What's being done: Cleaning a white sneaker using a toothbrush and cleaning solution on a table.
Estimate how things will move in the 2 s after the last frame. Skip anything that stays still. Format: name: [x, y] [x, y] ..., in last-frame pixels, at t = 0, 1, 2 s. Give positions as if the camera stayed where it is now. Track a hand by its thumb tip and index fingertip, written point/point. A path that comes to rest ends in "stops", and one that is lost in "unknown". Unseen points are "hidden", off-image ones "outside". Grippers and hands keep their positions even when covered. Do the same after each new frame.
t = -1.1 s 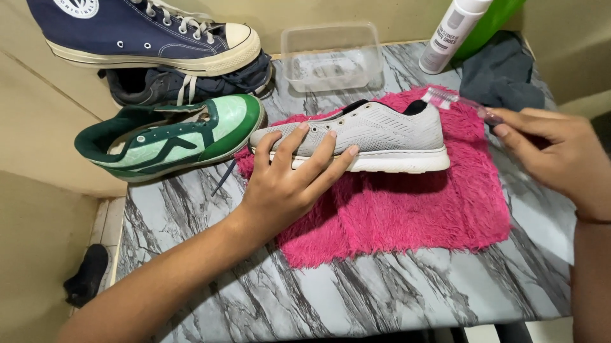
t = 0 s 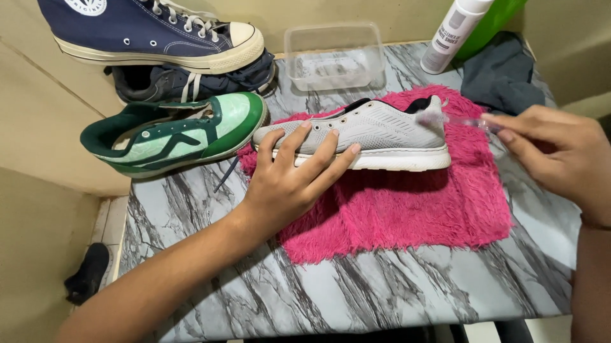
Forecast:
clear pink toothbrush: [466, 122] [439, 140] [479, 111]
right hand: [500, 131]/[486, 116] [471, 158]/[456, 138] [506, 132]/[496, 117]

